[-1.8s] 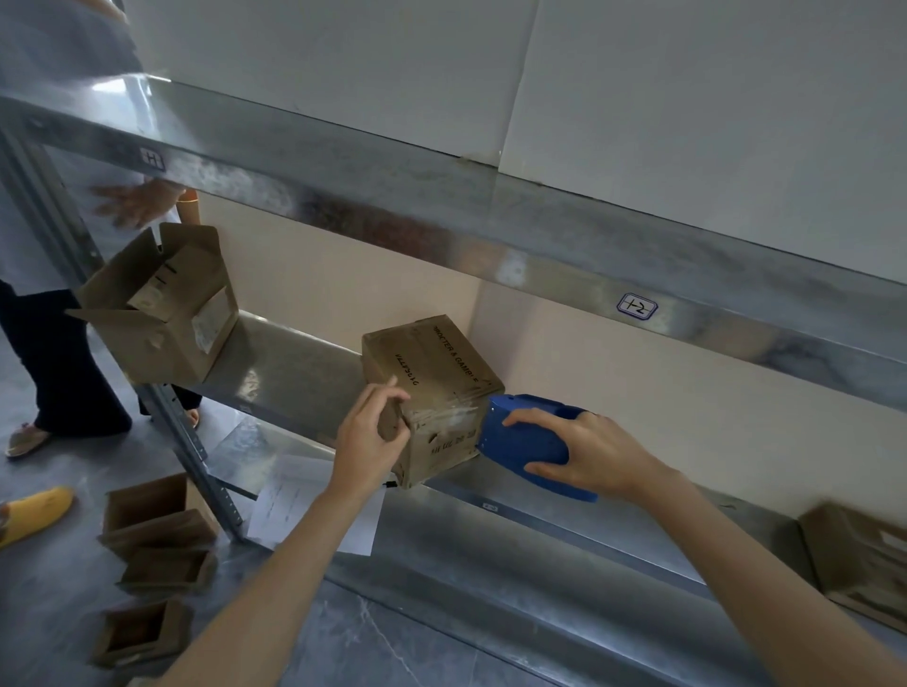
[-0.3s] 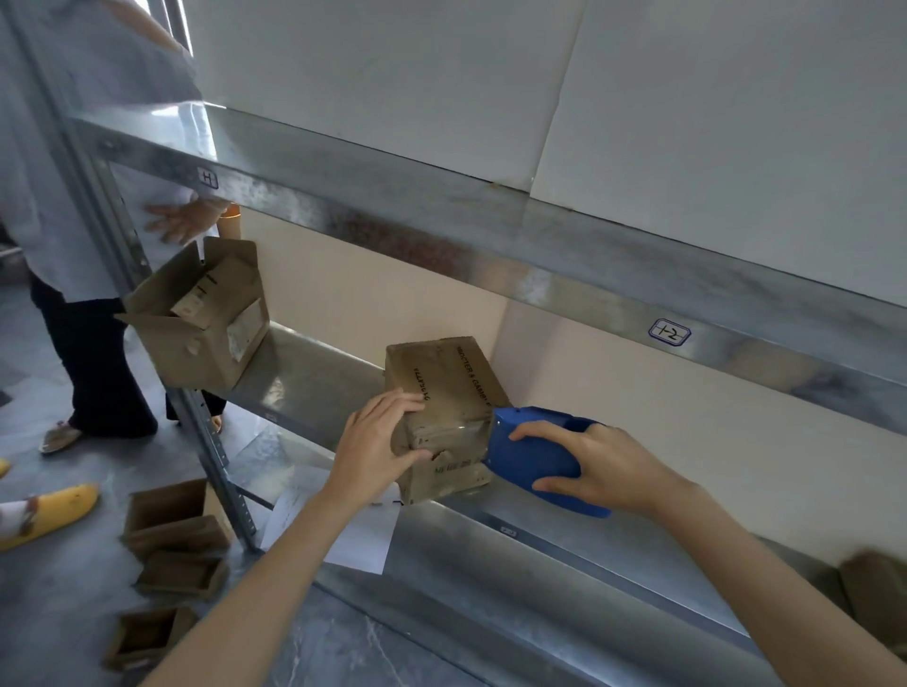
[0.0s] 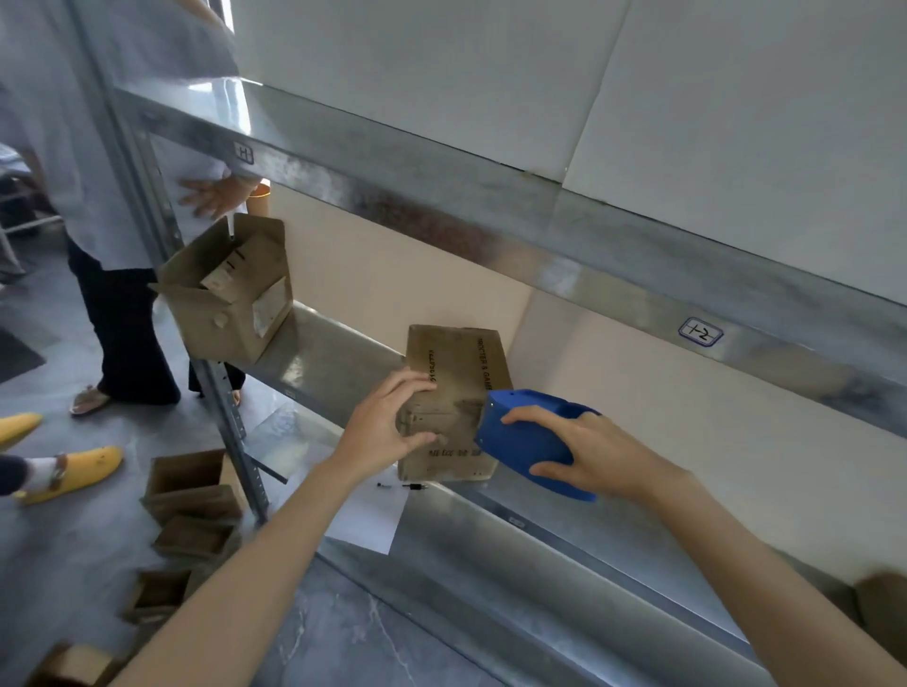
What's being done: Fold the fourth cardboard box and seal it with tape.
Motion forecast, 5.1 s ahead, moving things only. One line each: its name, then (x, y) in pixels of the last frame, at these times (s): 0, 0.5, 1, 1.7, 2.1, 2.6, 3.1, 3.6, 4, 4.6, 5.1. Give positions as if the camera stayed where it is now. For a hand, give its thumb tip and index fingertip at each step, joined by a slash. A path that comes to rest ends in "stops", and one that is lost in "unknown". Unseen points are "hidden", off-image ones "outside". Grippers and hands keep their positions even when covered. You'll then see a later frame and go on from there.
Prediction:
blue tape dispenser: (536, 442) (546, 444) (605, 450) (585, 445) (579, 430) (569, 454) (560, 460) (573, 457) stops
left hand: (438, 435)/(434, 386) (443, 433)/(439, 387) (441, 428)/(439, 384) (437, 431)/(437, 383) (440, 430)/(438, 383) (438, 431)/(439, 382) (437, 429)/(440, 380) (453, 422)/(447, 376) (456, 418)/(444, 374) (448, 397)/(447, 373) (425, 397)/(442, 377)
right hand: (528, 458)/(505, 412) (539, 454)/(513, 407) (597, 465)/(578, 414) (571, 449)/(550, 398) (552, 443)/(532, 394) (554, 467)/(557, 416) (545, 472)/(554, 414) (489, 424)/(494, 374) (480, 427)/(490, 390) (480, 402)/(493, 396) (502, 401)/(492, 390)

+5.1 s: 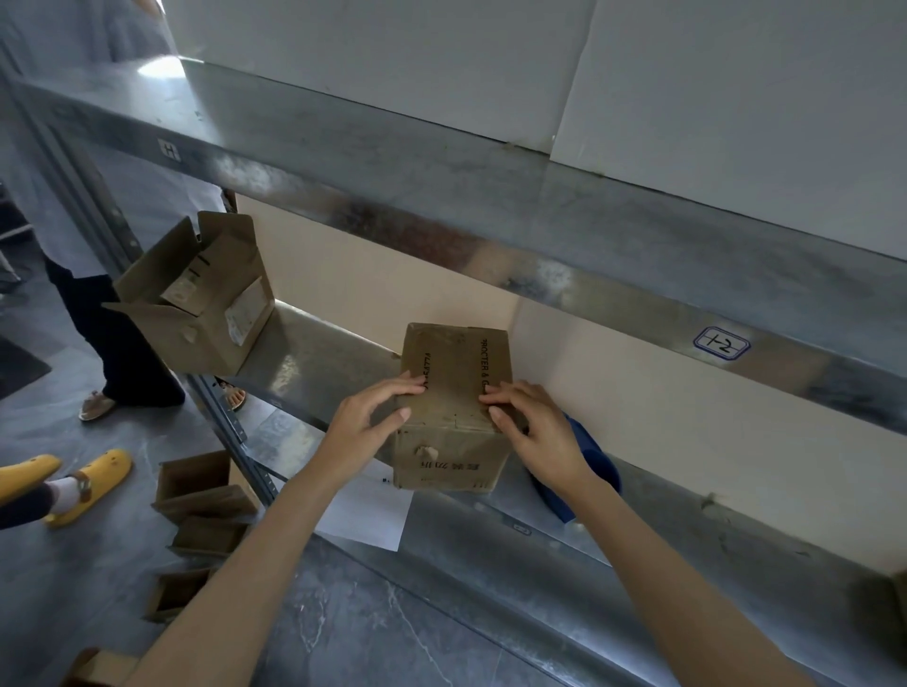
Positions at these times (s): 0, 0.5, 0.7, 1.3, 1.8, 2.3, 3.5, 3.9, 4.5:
brown Procter & Gamble cardboard box: (453, 407) (454, 406) (455, 406) (453, 407) (454, 408) (452, 407) (418, 404) (435, 412) (423, 405)
left hand: (408, 411)/(425, 389) (404, 409)/(425, 388) (400, 412)/(425, 389) (399, 413)/(426, 390) (395, 417)/(425, 390) (420, 413)/(427, 389) (398, 418)/(366, 366) (389, 401)/(374, 358) (391, 420)/(376, 354)
right hand: (494, 410)/(483, 397) (503, 407)/(483, 395) (504, 411)/(483, 397) (513, 417)/(485, 399) (520, 424)/(486, 399) (496, 413)/(482, 397) (450, 431)/(463, 365) (474, 435)/(486, 382) (453, 439)/(485, 395)

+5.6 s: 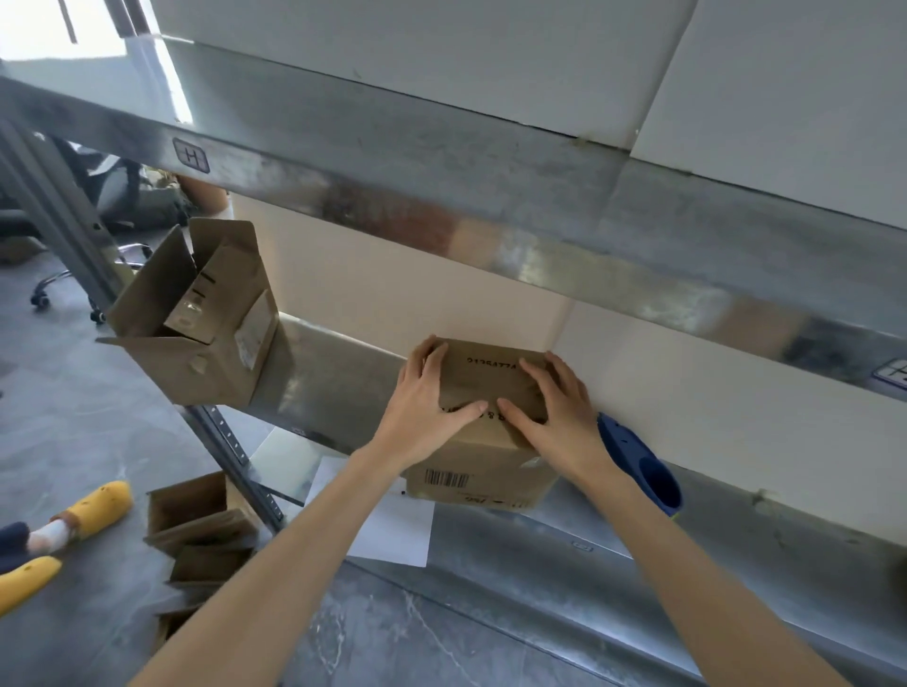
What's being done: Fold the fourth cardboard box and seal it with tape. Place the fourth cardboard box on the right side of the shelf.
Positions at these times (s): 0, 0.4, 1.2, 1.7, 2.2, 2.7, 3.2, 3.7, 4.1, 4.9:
brown Procter & Gamble cardboard box: (482, 425) (483, 425) (486, 422) (499, 395) (677, 424) (873, 512) (839, 527) (828, 533) (849, 533) (875, 552)
left hand: (484, 399)/(445, 340) (475, 386)/(446, 339) (467, 463)/(431, 365) (469, 444)/(449, 339) (713, 490)/(704, 361) outside outside/(900, 462) outside/(905, 479) outside (485, 473)/(436, 402)
right hand: (503, 396)/(522, 357) (512, 384)/(527, 352) (525, 435)/(555, 382) (518, 466)/(582, 393) (813, 543)/outside outside outside outside outside (627, 446)/(641, 378)

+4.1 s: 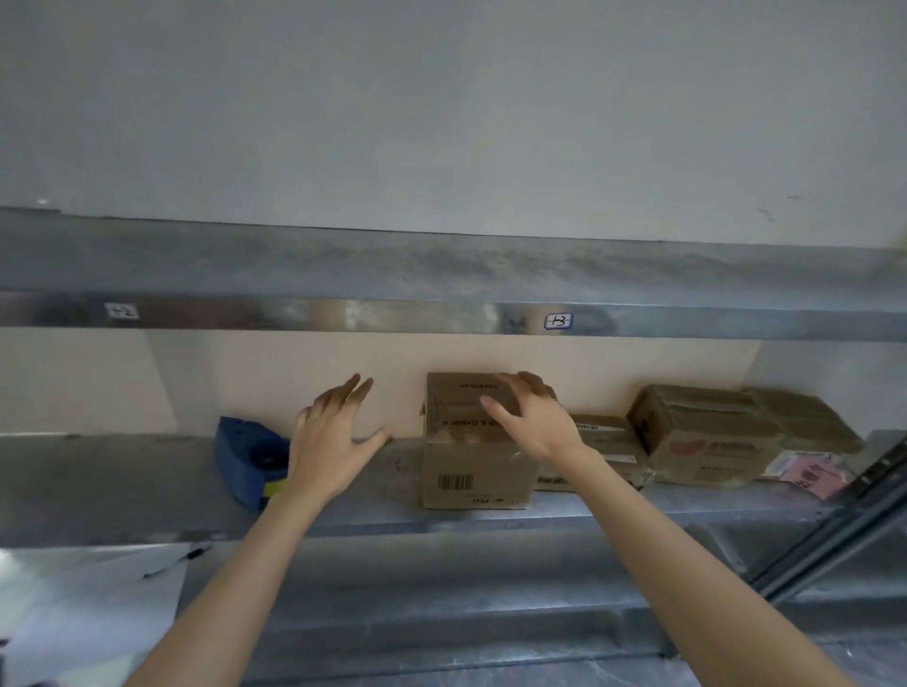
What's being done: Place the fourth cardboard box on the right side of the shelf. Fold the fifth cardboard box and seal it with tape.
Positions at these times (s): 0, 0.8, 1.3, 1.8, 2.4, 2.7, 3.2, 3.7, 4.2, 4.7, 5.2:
left hand: (391, 425)/(368, 381) outside outside outside outside outside outside outside outside outside outside
right hand: (485, 396)/(497, 373) (72, 424)/(106, 371) outside outside outside outside (17, 441)/(25, 426) (41, 416)/(44, 417) (51, 410)/(64, 383) (21, 407)/(45, 407) (53, 439)/(82, 393)

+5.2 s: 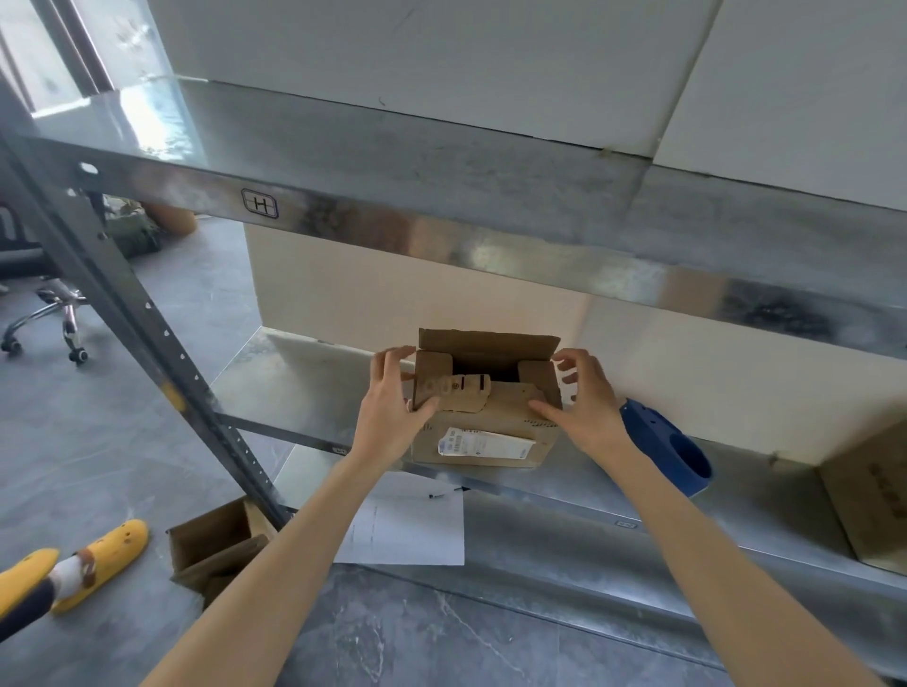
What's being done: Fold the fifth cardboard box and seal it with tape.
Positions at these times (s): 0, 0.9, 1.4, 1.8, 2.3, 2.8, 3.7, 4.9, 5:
blue tape dispenser: (663, 448) (663, 448) (663, 448) (645, 448) (649, 450) (636, 371) (518, 384) (542, 399) (542, 401)
small cardboard box with white label: (485, 401) (505, 417) (536, 423) (562, 432) (565, 432) (557, 434) (527, 439) (557, 445) (557, 445)
left hand: (441, 395)/(416, 350) (474, 408)/(471, 380) (500, 419)/(487, 388) (512, 423)/(498, 389) (508, 423)/(493, 390) (508, 419)/(492, 386) (491, 419)/(471, 386) (469, 373)/(487, 350) (466, 373)/(486, 362)
right hand: (529, 401)/(553, 358) (532, 387)/(543, 378) (605, 384)/(600, 372) (648, 451)/(668, 421) (642, 456)/(652, 399) (626, 382)/(632, 316) (506, 386)/(505, 350) (537, 417)/(517, 366) (536, 419)/(517, 372)

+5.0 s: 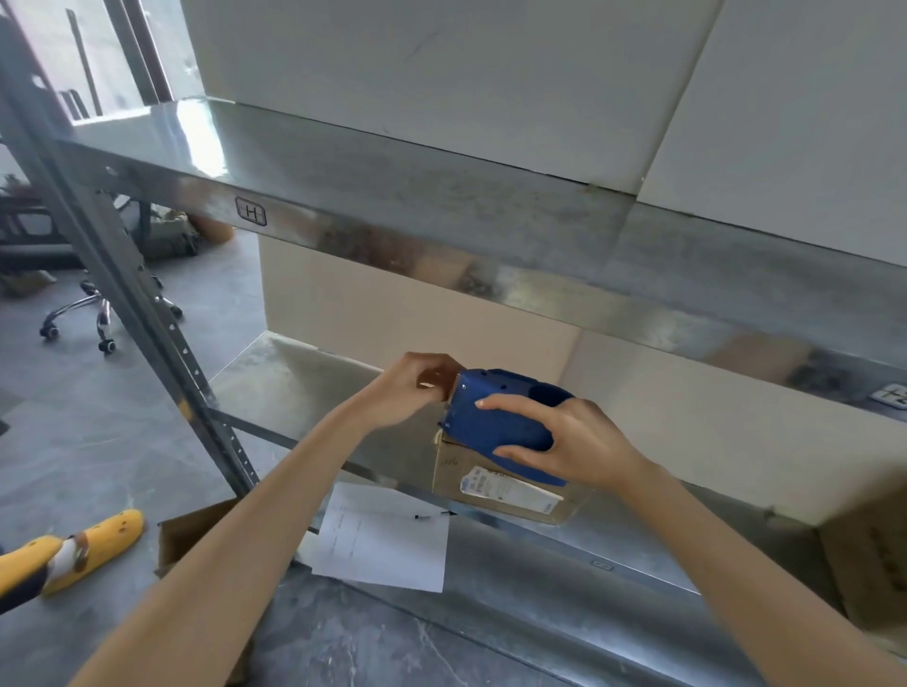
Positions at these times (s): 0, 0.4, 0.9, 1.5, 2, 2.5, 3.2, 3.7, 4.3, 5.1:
blue tape dispenser: (507, 422) (513, 419) (573, 423) (635, 443) (641, 444) (632, 441) (630, 438) (627, 438) (624, 440) (630, 434)
small cardboard box with white label: (509, 470) (509, 470) (509, 470) (523, 455) (526, 448) (529, 445) (529, 445) (523, 445) (523, 443) (531, 444)
left hand: (443, 390)/(464, 380) (446, 389)/(463, 385) (396, 370)/(404, 363) (465, 412)/(437, 378) (461, 421)/(436, 394) (465, 425)/(438, 403) (449, 398)/(434, 399) (445, 403)/(431, 404) (439, 416)/(431, 409) (540, 477)/(515, 392)
right hand: (500, 440)/(485, 391) (507, 441)/(490, 389) (561, 440)/(541, 394) (610, 452)/(602, 403) (617, 452)/(604, 411) (605, 445)/(591, 409) (601, 442)/(587, 407) (599, 442)/(584, 406) (600, 446)/(584, 409) (602, 439)/(588, 401)

